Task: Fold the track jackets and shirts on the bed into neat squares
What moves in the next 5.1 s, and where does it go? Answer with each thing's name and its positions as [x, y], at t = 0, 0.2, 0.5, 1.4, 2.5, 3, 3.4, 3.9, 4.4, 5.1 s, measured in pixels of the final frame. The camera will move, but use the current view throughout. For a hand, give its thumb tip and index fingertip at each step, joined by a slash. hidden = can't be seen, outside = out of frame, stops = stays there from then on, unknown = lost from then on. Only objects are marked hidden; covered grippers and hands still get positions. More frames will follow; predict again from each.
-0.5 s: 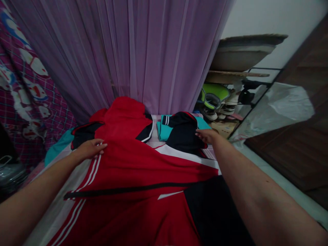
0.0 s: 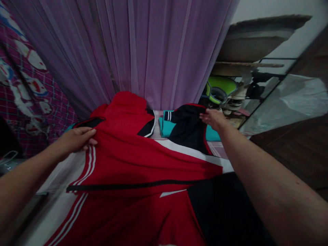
red, navy and white track jacket: [154, 184] [154, 179] [153, 174] [153, 203] [159, 190] [178, 192] [175, 197] [165, 198] [136, 186] [142, 183]
left hand: [99, 131]/[96, 133] [97, 124]/[97, 126] [110, 145]/[108, 136] outside [60, 237]/[69, 212] [78, 221]/[81, 222] [85, 231]/[76, 236] [83, 236]/[81, 243] outside outside/[48, 222]

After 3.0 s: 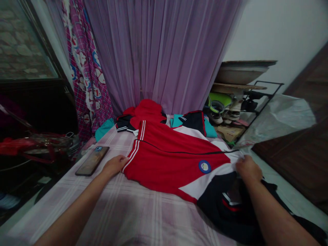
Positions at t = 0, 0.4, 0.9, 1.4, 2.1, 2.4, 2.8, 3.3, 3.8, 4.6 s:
red, navy and white track jacket: [179, 156] [178, 154] [172, 153] [157, 147] [159, 148] [165, 149] [166, 148] [169, 150] [170, 148] [169, 151]
left hand: [128, 158]/[126, 162] [131, 162]/[126, 164] [131, 163]/[128, 168] [112, 162]/[114, 164] [110, 163]/[112, 158] [134, 173]/[137, 168] [144, 187]/[148, 182] [147, 172]/[146, 177] [154, 175]/[157, 166] [156, 192]/[159, 184]

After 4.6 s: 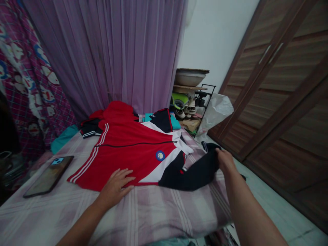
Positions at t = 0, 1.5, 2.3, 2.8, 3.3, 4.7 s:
left hand: [132, 186]/[135, 179] [78, 183]/[87, 177] [77, 200]/[86, 192] [94, 155]/[93, 154] unknown
right hand: [215, 148]/[212, 146] [195, 148]/[193, 149] [173, 145]/[175, 145] unknown

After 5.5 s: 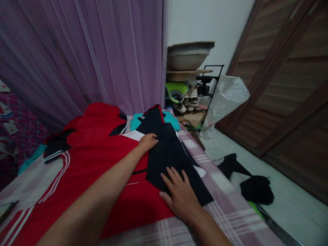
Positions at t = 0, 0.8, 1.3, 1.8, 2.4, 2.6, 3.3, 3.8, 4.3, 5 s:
red, navy and white track jacket: [131, 174] [129, 177] [125, 174] [118, 180] [110, 183] [109, 185] [115, 176] [117, 176] [117, 174] [113, 180]
left hand: [156, 141]/[156, 138] [159, 145]/[164, 148] [111, 132]/[113, 138] [42, 244]/[60, 229] outside/[50, 241] outside/[50, 245] [49, 236]/[66, 220] [86, 204]/[88, 186] [85, 203]/[86, 186] [82, 209]/[89, 189]
right hand: [159, 193]/[160, 175] [166, 198]/[162, 179] [173, 191]/[167, 179] [185, 186]/[184, 183] [191, 205]/[188, 202] [185, 186]/[184, 182] [157, 159]/[158, 156] [129, 200]/[131, 180] [186, 183]/[187, 178] [157, 180]/[154, 166]

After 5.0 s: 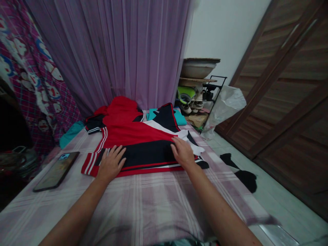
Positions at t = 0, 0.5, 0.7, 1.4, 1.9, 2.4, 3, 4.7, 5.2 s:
left hand: [124, 158]/[126, 149] [125, 159]/[127, 154] [124, 159]/[126, 154] [123, 159]/[125, 154] [123, 160]/[125, 154] [121, 158]/[122, 151] [94, 155]/[97, 152] unknown
right hand: [173, 145]/[170, 139] [167, 150]/[168, 143] [166, 152]/[165, 144] [159, 150]/[158, 143] [185, 158]/[181, 152] [163, 160]/[162, 152] stops

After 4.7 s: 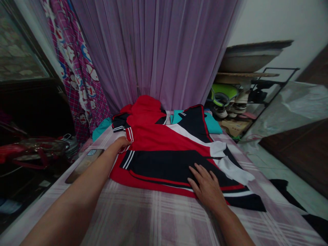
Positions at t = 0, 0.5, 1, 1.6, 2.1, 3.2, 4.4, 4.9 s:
red, navy and white track jacket: [170, 154] [167, 152] [166, 150] [167, 153] [164, 151] stops
right hand: [189, 178]/[188, 167] [190, 178]/[188, 167] [191, 165]/[188, 159] [175, 123]/[176, 122] [170, 128]/[170, 125] [166, 134]/[167, 129] stops

